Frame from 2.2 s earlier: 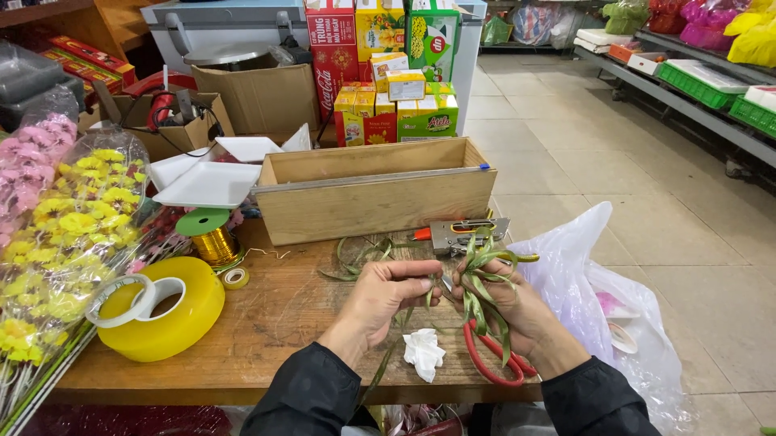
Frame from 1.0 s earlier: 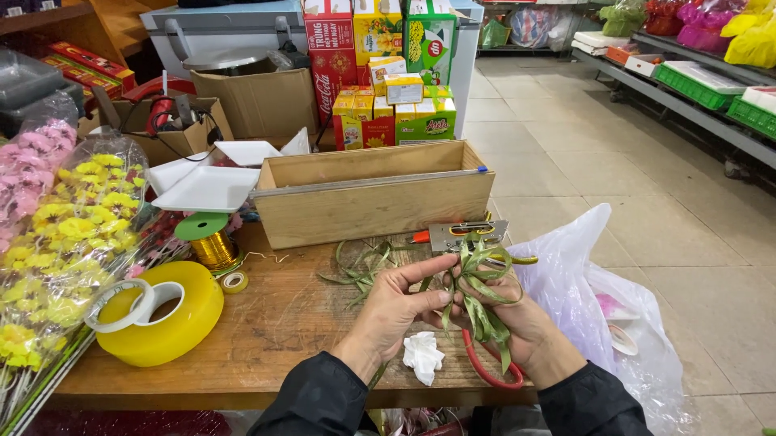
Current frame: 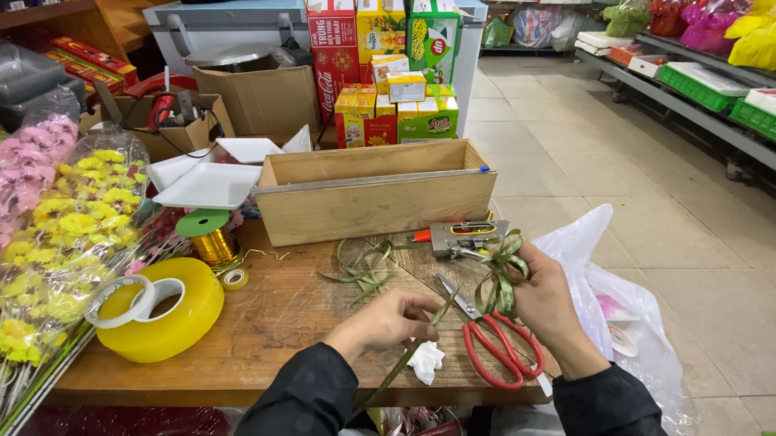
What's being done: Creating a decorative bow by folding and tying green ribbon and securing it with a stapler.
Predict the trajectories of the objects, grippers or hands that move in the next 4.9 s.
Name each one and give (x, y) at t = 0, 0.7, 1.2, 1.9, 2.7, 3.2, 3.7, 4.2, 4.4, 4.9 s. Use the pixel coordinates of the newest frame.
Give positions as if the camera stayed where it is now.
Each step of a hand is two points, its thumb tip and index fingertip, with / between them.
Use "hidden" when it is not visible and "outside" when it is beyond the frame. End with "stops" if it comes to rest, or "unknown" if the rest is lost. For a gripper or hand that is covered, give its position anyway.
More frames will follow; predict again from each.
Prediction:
green ribbon bow: (501, 271) (491, 289) (472, 291) (465, 294) (530, 263) (509, 267) (486, 285) (475, 284) stops
left hand: (430, 331)/(444, 309) (444, 300)/(451, 271) (451, 302)/(458, 260) (445, 307)/(459, 261) (481, 289)/(504, 304) (394, 251)/(399, 249) (426, 268)/(404, 262) (443, 288)/(444, 251) (449, 295)/(451, 256) (450, 298)/(453, 257)
right hand: (496, 262)/(487, 250) (472, 285)/(470, 270) (454, 287)/(450, 273) (449, 291)/(449, 276) (523, 247)/(527, 238) (492, 255)/(491, 246) (467, 274)/(463, 267) (455, 280)/(451, 268) (461, 280)/(451, 264) (456, 278)/(448, 262)

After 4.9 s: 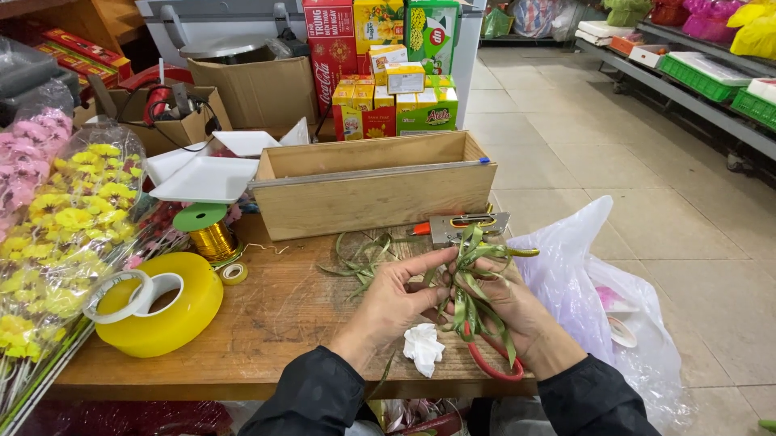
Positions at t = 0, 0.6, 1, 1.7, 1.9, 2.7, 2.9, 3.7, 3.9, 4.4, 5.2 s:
green ribbon bow: (470, 279) (471, 285) (474, 289) (499, 271) (506, 273) (469, 283) (468, 284) (466, 283) (463, 283) (464, 276) (540, 249)
left hand: (450, 293)/(453, 251) (436, 295)/(455, 244) (431, 272)/(447, 262) (407, 280)/(414, 256) (411, 272)/(417, 253) (441, 291)/(440, 251) (443, 292)/(441, 253) (446, 296)/(446, 254) (442, 300)/(445, 252) (439, 299)/(438, 247) (452, 288)/(439, 280)
right hand: (456, 273)/(448, 256) (455, 286)/(442, 267) (477, 267)/(463, 261) (506, 254)/(495, 248) (510, 265)/(492, 251) (452, 279)/(445, 265) (451, 284)/(446, 270) (452, 278)/(454, 264) (447, 278)/(450, 259) (455, 279)/(455, 265) (533, 239)/(539, 227)

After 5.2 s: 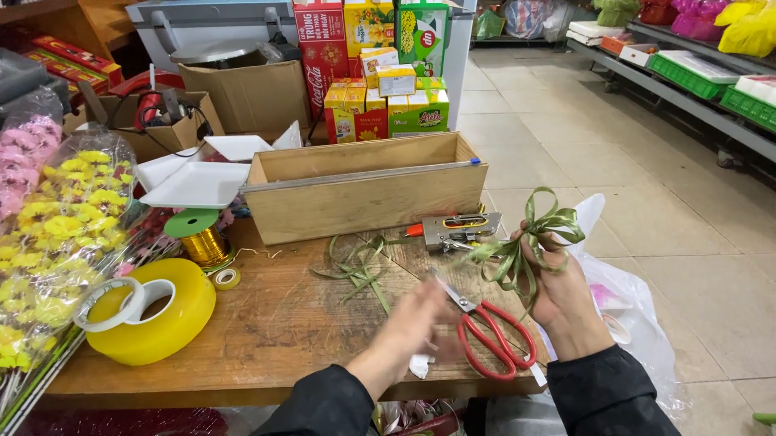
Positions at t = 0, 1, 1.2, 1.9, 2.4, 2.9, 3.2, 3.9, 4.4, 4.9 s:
green ribbon bow: (530, 246) (475, 281) (472, 278) (473, 280) (466, 279) (464, 281) (453, 276) (440, 277) (445, 268) (444, 268)
left hand: (443, 287)/(431, 279) (409, 267)/(400, 257) (420, 281)/(423, 261) (436, 290)/(429, 262) (439, 293)/(440, 261) (442, 294)/(442, 259) (437, 285)/(434, 249) (438, 284)/(424, 274) (449, 301)/(426, 279) (430, 284)/(431, 280)
right hand: (523, 237)/(528, 225) (451, 271)/(446, 265) (448, 276)/(445, 267) (451, 282)/(447, 265) (450, 280)/(444, 271) (449, 281)/(445, 264) (451, 280)/(453, 251) (441, 280)/(458, 259) (445, 278)/(461, 244) (440, 278)/(454, 253)

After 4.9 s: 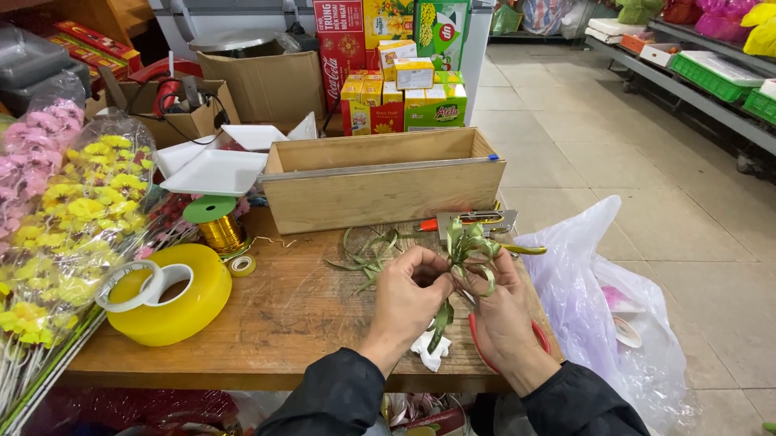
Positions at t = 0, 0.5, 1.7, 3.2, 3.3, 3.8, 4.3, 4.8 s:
green ribbon bow: (462, 264) (374, 252) (346, 249) (405, 253) (409, 258) (408, 264) (407, 267) (406, 279)
left hand: (448, 279)/(449, 275) (378, 252)/(373, 247) (356, 255)/(346, 255) (405, 267)/(402, 252) (410, 270)/(405, 256) (405, 272)/(405, 258) (405, 257)/(399, 252) (400, 268)/(396, 269)
right hand: (457, 273)/(473, 249) (439, 274)/(444, 260) (381, 256)/(380, 251) (410, 262)/(415, 251) (412, 265)/(418, 258) (412, 258)/(422, 261) (411, 256)/(417, 255) (403, 271)/(407, 263)

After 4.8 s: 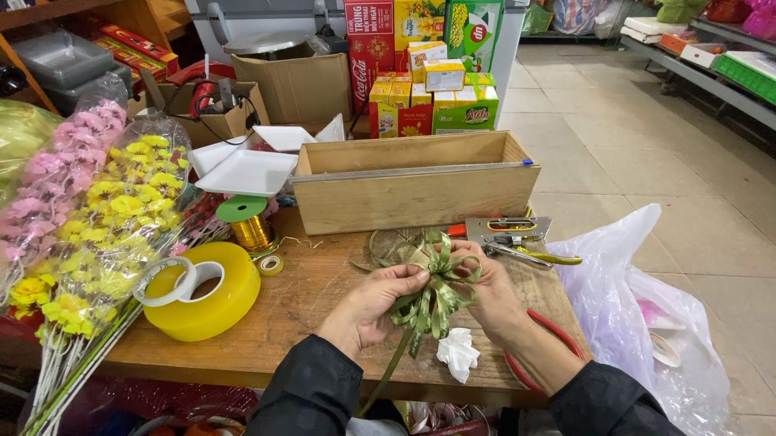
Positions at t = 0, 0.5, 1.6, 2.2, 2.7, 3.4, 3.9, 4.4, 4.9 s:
green ribbon bow: (435, 286) (432, 276) (432, 297) (432, 321) (439, 347) (433, 410) (437, 397) (436, 391) (442, 390)
left hand: (429, 274)/(425, 275) (426, 269)/(416, 264) (427, 291)/(425, 281) (434, 303)/(428, 292) (446, 332)/(438, 324) (449, 400)/(459, 385) (447, 384)/(456, 369) (443, 370)/(440, 357) (445, 372)/(440, 361)
right hand: (432, 277)/(437, 269) (432, 274)/(436, 265) (459, 261)/(464, 234) (445, 291)/(432, 280) (485, 289)/(476, 287) (459, 371)/(453, 386) (473, 361)/(473, 374) (460, 356)/(447, 361) (455, 327)/(459, 321)

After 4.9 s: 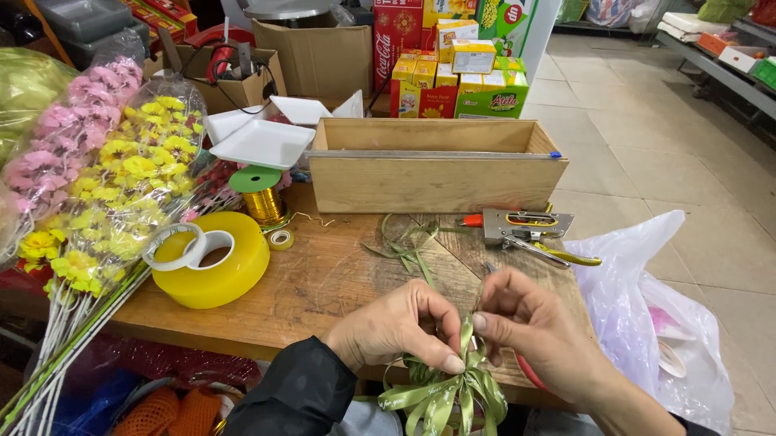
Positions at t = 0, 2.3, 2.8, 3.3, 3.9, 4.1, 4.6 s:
green ribbon bow: (456, 385) hidden hidden (538, 394) (502, 381) (506, 386) (507, 379)

